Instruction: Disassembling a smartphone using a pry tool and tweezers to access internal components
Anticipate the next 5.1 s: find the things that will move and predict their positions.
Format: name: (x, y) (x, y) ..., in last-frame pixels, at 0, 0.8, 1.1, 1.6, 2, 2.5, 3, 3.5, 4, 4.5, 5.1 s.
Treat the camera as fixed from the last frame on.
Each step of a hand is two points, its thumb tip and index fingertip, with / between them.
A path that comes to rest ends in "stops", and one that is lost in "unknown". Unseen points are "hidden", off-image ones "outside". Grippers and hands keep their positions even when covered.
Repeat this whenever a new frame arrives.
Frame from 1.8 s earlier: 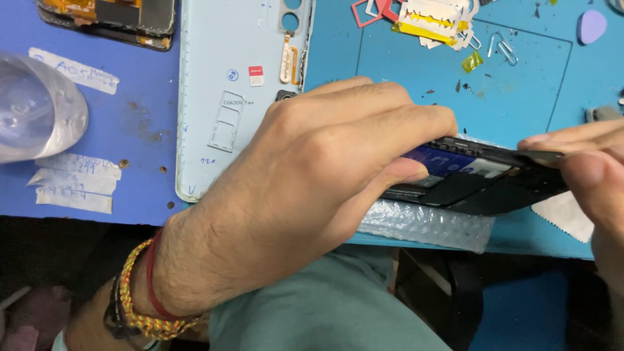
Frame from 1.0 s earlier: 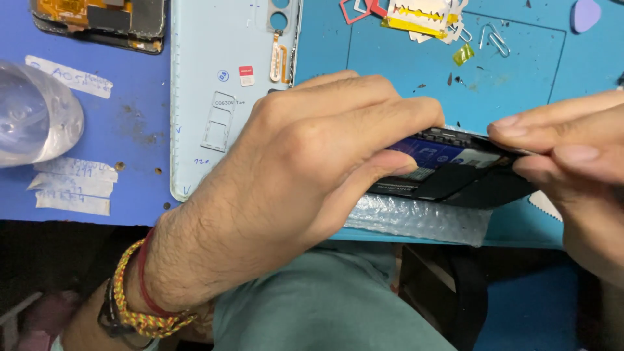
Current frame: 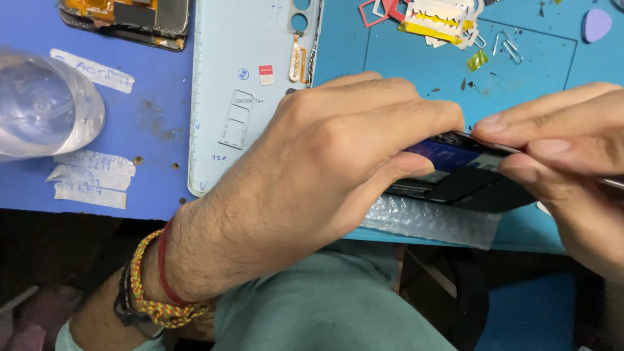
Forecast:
black smartphone with back cover removed: (458, 173) (418, 169) (394, 171) (396, 170) (400, 174) (403, 174) (530, 177) hidden hidden hidden hidden
metal tweezers: (517, 150) (494, 155) (464, 148) (504, 150) (485, 143) (498, 137) (600, 186) outside outside outside outside
left hand: (433, 170)/(452, 134) (381, 166)/(393, 29) (370, 171)/(382, 22) (376, 165)/(375, 21) (385, 165)/(385, 17) (392, 180)/(386, 40) unknown
right hand: (529, 163)/(550, 150) (510, 177)/(524, 145) (508, 173)/(526, 145) (507, 162)/(497, 136) (495, 150)/(479, 126) (501, 145)/(482, 121) unknown

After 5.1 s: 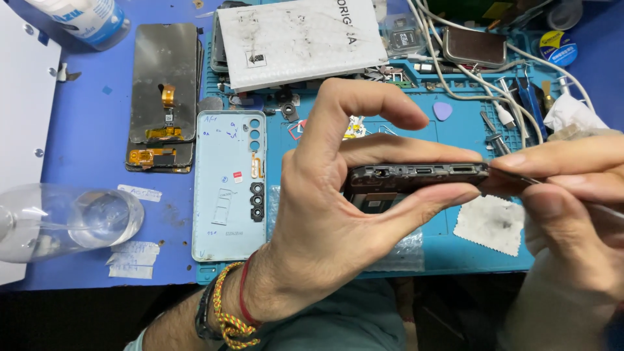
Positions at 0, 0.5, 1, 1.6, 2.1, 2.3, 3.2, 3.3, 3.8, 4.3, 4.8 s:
black smartphone with back cover removed: (409, 190) (395, 185) (378, 175) (377, 174) (389, 177) (388, 177) (390, 174) (389, 173) (391, 175) stops
metal tweezers: (580, 202) (567, 170) (538, 133) (496, 129) (512, 127) (510, 129) (502, 131) (500, 127) (507, 133) (503, 133) (481, 142)
left hand: (471, 194)/(411, 119) (449, 172)/(385, 105) (421, 148)/(391, 100) (430, 163)/(367, 99) (439, 176)/(379, 100) (437, 175)/(382, 98) (436, 171)/(390, 104) (436, 170)/(398, 107) (438, 172)/(406, 113) (437, 168)/(427, 127) (444, 183)/(387, 105)
right hand: (552, 183)/(552, 192) (527, 145)/(552, 147) (491, 117)/(527, 108) (521, 125)/(540, 113) (529, 108)/(498, 112) (536, 109)/(501, 116) (525, 112)/(500, 112) (521, 113)/(502, 113) (530, 114)/(506, 119) (525, 121)/(499, 118) (502, 131)/(487, 136)

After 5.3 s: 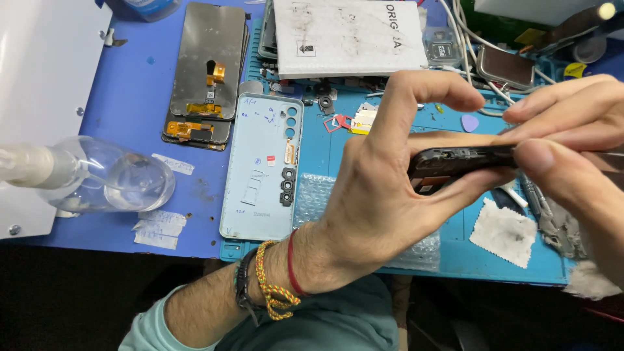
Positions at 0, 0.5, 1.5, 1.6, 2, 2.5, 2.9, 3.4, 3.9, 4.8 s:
black smartphone with back cover removed: (458, 169) (443, 169) (447, 162) (449, 168) (448, 177) (432, 209) (431, 208) (423, 202) (420, 199) (405, 210)
metal tweezers: (595, 161) (569, 164) (537, 191) (536, 192) (531, 196) (529, 191) (502, 183) stops
white toothbrush: (512, 194) (512, 194) (512, 194) (512, 194) (512, 194) (512, 194) (514, 168) (528, 169) (516, 218) (473, 215)
left hand: (503, 178)/(464, 101) (499, 176)/(478, 107) (479, 186)/(462, 117) (462, 192)/(453, 143) (421, 219)/(411, 157) (413, 203)/(422, 190) (408, 206)/(416, 195) (415, 204)/(396, 184) (410, 202)/(395, 196) (396, 209)/(385, 205)
right hand: (524, 137)/(514, 150) (492, 148)/(481, 148) unknown

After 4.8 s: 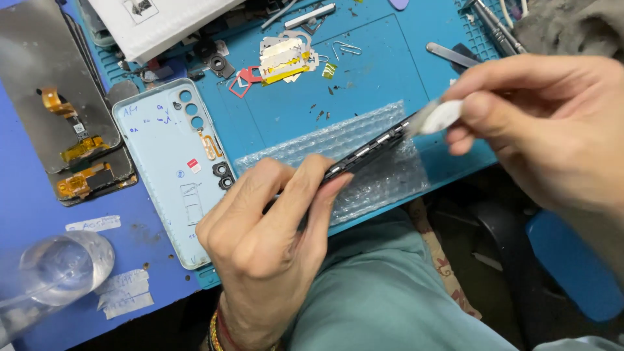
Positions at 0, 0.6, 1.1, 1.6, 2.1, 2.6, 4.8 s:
black smartphone with back cover removed: (351, 164) (362, 155) (358, 161) (348, 182) (326, 194) (316, 205) (350, 184)
white toothbrush: (441, 117) (485, 68) (448, 92) (389, 130) (453, 90) (392, 137) (437, 49)
left hand: (341, 166)/(326, 169) (343, 162)/(327, 169) (339, 168)/(321, 173) (333, 170)/(322, 178) (321, 231)/(281, 170) (294, 221)/(288, 173) (323, 204)/(227, 109)
right hand: (467, 95)/(455, 83) (505, 59)/(488, 49) (473, 86)/(462, 74) (412, 120)/(411, 113) (479, 95)/(464, 83) (408, 138)/(401, 128) (469, 52)/(472, 32)

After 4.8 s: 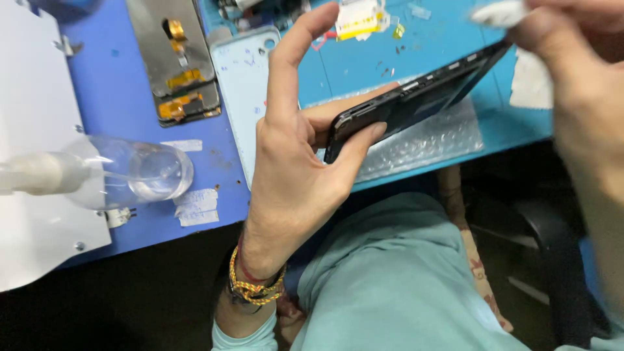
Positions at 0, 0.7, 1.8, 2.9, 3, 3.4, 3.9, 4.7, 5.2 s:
black smartphone with back cover removed: (414, 99) outside (447, 8) (446, 15) (438, 12) (446, 13) (424, 27) (439, 15) (432, 39)
white toothbrush: (499, 14) outside outside outside outside outside outside outside outside
left hand: (383, 126)/(326, 18) outside outside outside outside outside (430, 1)/outside outside (471, 22)/outside
right hand: (530, 15)/outside outside outside outside outside outside outside outside outside

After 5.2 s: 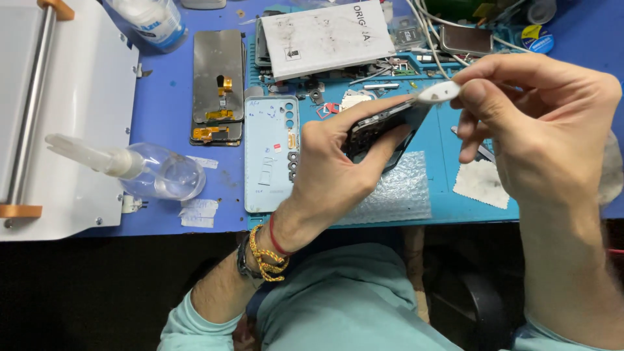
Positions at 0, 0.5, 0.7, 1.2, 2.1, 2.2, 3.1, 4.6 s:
black smartphone with back cover removed: (385, 132) (378, 139) (379, 135) (389, 125) (407, 141) (383, 160) (411, 126) (382, 162)
white toothbrush: (439, 93) (393, 117) (401, 112) (442, 94) (449, 103) (389, 146) (538, 61) (441, 138)
left hand: (407, 128)/(414, 100) (405, 127)/(412, 99) (411, 126)/(414, 98) (411, 124)/(419, 95) (423, 141)/(429, 108) (406, 141)/(425, 104) (425, 129)/(434, 96) (351, 178)/(355, 161)
right hand: (457, 79)/(460, 75) (410, 104)/(418, 107) (423, 98)/(424, 98) (463, 80)/(463, 75) (478, 84)/(469, 83) (405, 128)/(409, 126) (574, 78)/(563, 61) (458, 133)/(456, 129)

